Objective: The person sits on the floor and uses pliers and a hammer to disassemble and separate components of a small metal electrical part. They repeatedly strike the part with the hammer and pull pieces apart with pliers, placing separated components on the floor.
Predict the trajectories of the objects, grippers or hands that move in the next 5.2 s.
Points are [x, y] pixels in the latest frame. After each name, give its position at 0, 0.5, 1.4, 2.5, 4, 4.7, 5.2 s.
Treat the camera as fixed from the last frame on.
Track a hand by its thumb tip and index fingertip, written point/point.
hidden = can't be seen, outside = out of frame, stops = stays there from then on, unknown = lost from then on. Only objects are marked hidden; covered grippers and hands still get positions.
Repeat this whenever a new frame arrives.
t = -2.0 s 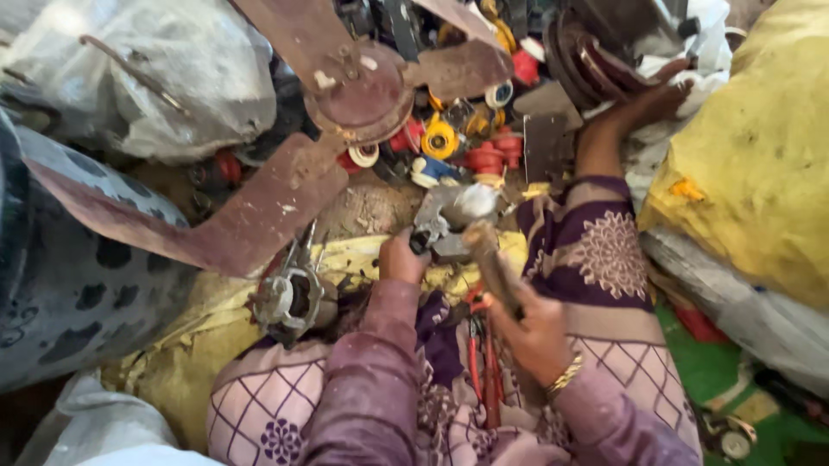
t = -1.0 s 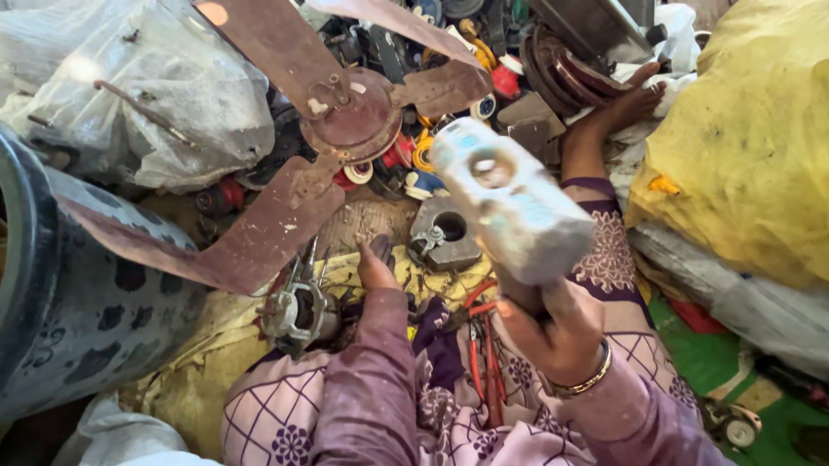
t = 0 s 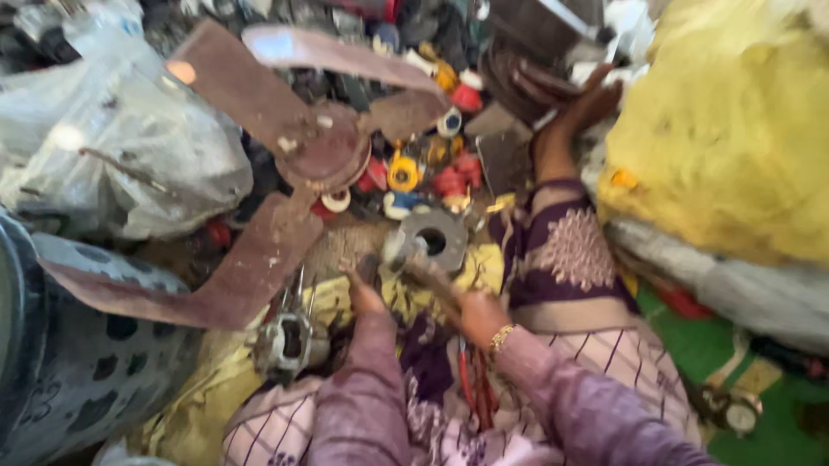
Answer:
wooden-handled hammer: [438, 282] [477, 291] [456, 406] stops
small metal bearing bracket: [368, 268] [383, 268] [530, 293] [513, 295] [449, 325] [457, 349] [465, 349]
broken metal fragment: hidden hidden [458, 215] outside hidden hidden hidden
left hand: [340, 262]/[367, 251] [392, 270]/[383, 260] [467, 228]/[464, 226] outside [437, 345]/[430, 327] [446, 372]/[439, 360] [451, 377]/[443, 365]
right hand: [433, 307]/[427, 265] [479, 321]/[478, 274] [557, 265]/[531, 262] [509, 275]/[494, 291] [482, 324]/[469, 310] [473, 351]/[462, 323] [476, 348]/[466, 324]

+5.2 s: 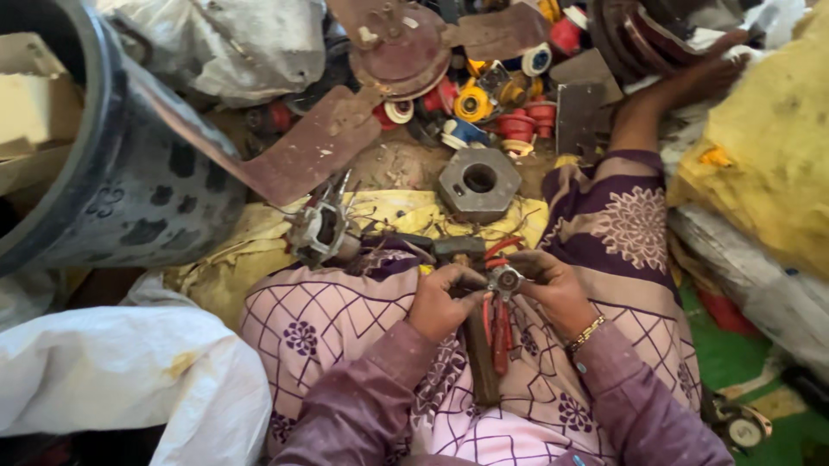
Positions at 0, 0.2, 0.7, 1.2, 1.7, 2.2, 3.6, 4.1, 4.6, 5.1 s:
small metal bearing bracket: [505, 278] [504, 282] [496, 285] [488, 281] [480, 261] [417, 266] [428, 283] [422, 281] [413, 284] [421, 278]
red-handled screwdriver: [500, 339] [500, 339] [500, 339] [500, 339] [500, 339] [493, 333] [492, 359] [482, 363] [461, 364] [463, 352]
left hand: [487, 296]/[481, 284] [487, 298]/[483, 285] [481, 291]/[481, 278] [476, 284]/[482, 273] [451, 262]/[470, 236] [404, 231]/[429, 243] [405, 237]/[436, 250] [402, 243]/[422, 265] [388, 249]/[407, 261] [411, 254]/[420, 258]
right hand: [515, 283]/[510, 259] [515, 286]/[511, 260] [512, 289]/[508, 264] [507, 294]/[498, 273] [497, 277]/[493, 268] [487, 340]/[489, 313] [522, 417]/[518, 371] [504, 418]/[500, 379] [480, 409]/[476, 377] [470, 378]/[459, 341]

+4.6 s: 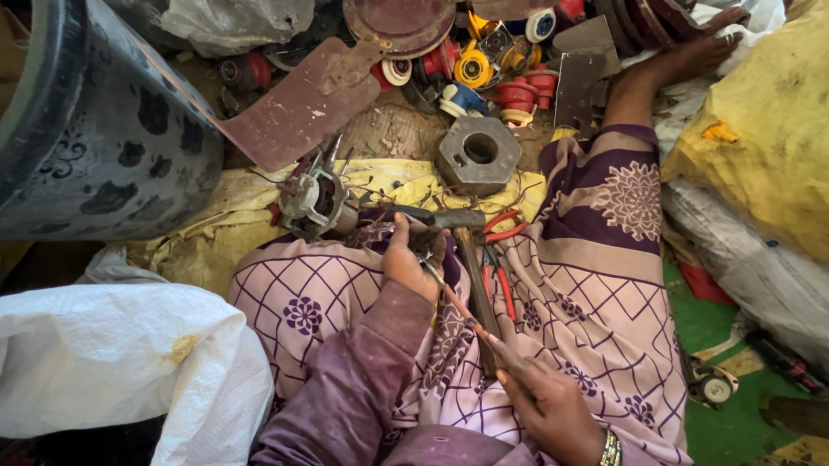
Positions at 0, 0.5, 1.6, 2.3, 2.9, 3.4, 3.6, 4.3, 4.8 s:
red-handled screwdriver: [483, 334] [488, 322] [494, 325] [482, 326] [484, 332] [478, 323] [474, 324] [508, 304] [498, 326]
left hand: [397, 216]/[417, 229] [421, 222]/[430, 227] [394, 198]/[429, 222] [392, 208]/[416, 229] [392, 210]/[418, 227] [393, 213]/[409, 230] [390, 213]/[407, 229] [394, 201]/[443, 221] [393, 201]/[443, 221]
right hand: [504, 379]/[498, 346] [495, 348]/[484, 312] [520, 373]/[514, 335] [507, 374]/[500, 341] [507, 373]/[487, 342] [501, 367]/[494, 336] [496, 363]/[486, 328] [531, 351]/[527, 314] [526, 370]/[518, 333]

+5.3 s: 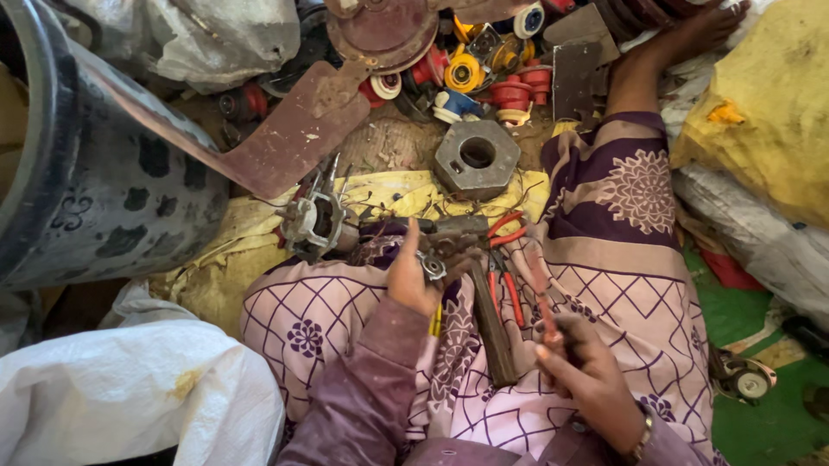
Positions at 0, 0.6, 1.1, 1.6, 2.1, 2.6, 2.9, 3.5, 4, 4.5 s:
small metal bearing bracket: [431, 267] [463, 290] [439, 270] [451, 276] [439, 274] [430, 268] [436, 267] [507, 288] [507, 310] hidden
red-handled screwdriver: [548, 324] [552, 310] [512, 331] [512, 333] [522, 321] [515, 327] [558, 332] [544, 280] [539, 297] [542, 271]
left hand: [408, 221]/[456, 231] [467, 248]/[508, 251] [440, 232]/[465, 230] [464, 251]/[479, 247] [438, 234]/[468, 221] [421, 232]/[440, 218] [418, 231]/[448, 222] [452, 247]/[484, 261] [489, 312]/[492, 315] [228, 397]/[292, 401]
right hand: [548, 351]/[547, 332] [531, 338]/[532, 339] [537, 374]/[525, 330] [536, 375]/[521, 335] [540, 357]/[533, 317] [538, 369]/[528, 325] [535, 366]/[542, 353] [532, 300]/[526, 310] [544, 306]/[537, 321] [549, 289]/[541, 308]

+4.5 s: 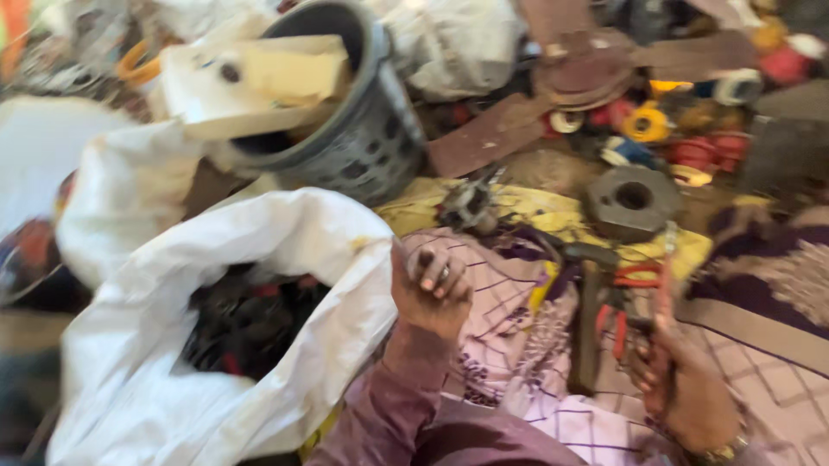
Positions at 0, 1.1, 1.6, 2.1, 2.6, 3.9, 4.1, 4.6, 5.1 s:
wooden-handled hammer: [587, 317] [587, 317] [587, 317] [587, 317] [587, 317] [587, 317] [605, 316] [609, 310] [613, 301]
red-handled screwdriver: [665, 311] [724, 343] [718, 333] [694, 357] [683, 359] [670, 324] stops
small electric motor with metal frame: [469, 207] [469, 207] [473, 213] [477, 220] [564, 210] [541, 206] [563, 204] [653, 156] [647, 177]
left hand: [396, 246]/[425, 259] [824, 116]/outside [600, 152]/[602, 148] [485, 217]/[453, 210] [536, 231]/[511, 195] [558, 227]/[517, 198] [571, 229]/[537, 194] [639, 208]/[617, 146] [616, 244]/[609, 189]
right hand: [664, 328]/[649, 344] [708, 339]/[701, 354] [703, 343]/[693, 359] [683, 354]/[669, 351] [671, 354]/[667, 362] [623, 346]/[624, 336] [591, 327]/[604, 319] [585, 325]/[599, 314] [583, 317]/[592, 315]

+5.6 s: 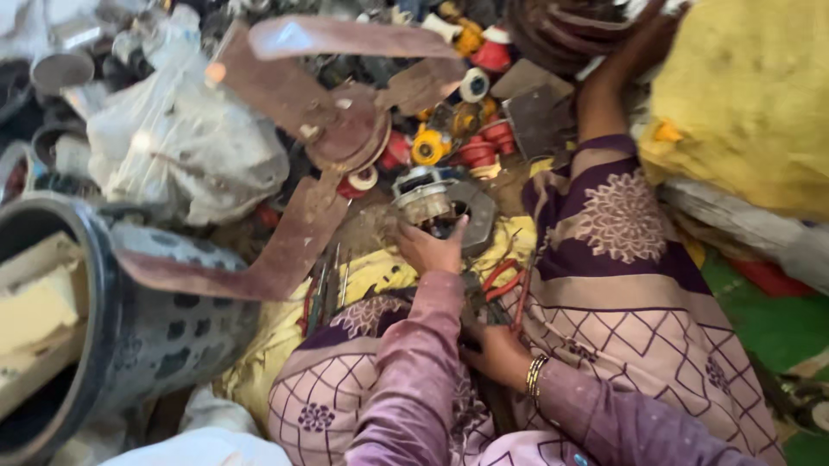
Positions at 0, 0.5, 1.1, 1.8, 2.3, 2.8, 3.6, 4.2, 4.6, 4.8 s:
wooden-handled hammer: [474, 330] [491, 322] [495, 329] [503, 329] [494, 336] [466, 327] [396, 393] stops
small electric motor with metal frame: [425, 202] [426, 193] [407, 192] [424, 311] [424, 311] [436, 313] [404, 276] [508, 285] [494, 324] [469, 340]
stator with copper windings: hidden hidden hidden [504, 119] [415, 228] stops
left hand: [463, 222]/[395, 216] [445, 240]/[412, 236] [417, 211]/[411, 223] [376, 81]/[402, 114] [368, 257]/[369, 259] [442, 289]/[426, 268] [411, 276]/[386, 251] [430, 308]/[428, 272] [429, 347]/[441, 266] [437, 377]/[469, 279]
right hand: [461, 349]/[464, 335] [455, 345]/[457, 335] [456, 344]/[462, 330] [463, 341]/[469, 331] [468, 344]/[473, 332] [472, 336]/[478, 329] [483, 306]/[475, 316] [517, 312]/[504, 318] [467, 355]/[462, 319] [469, 377]/[456, 334]

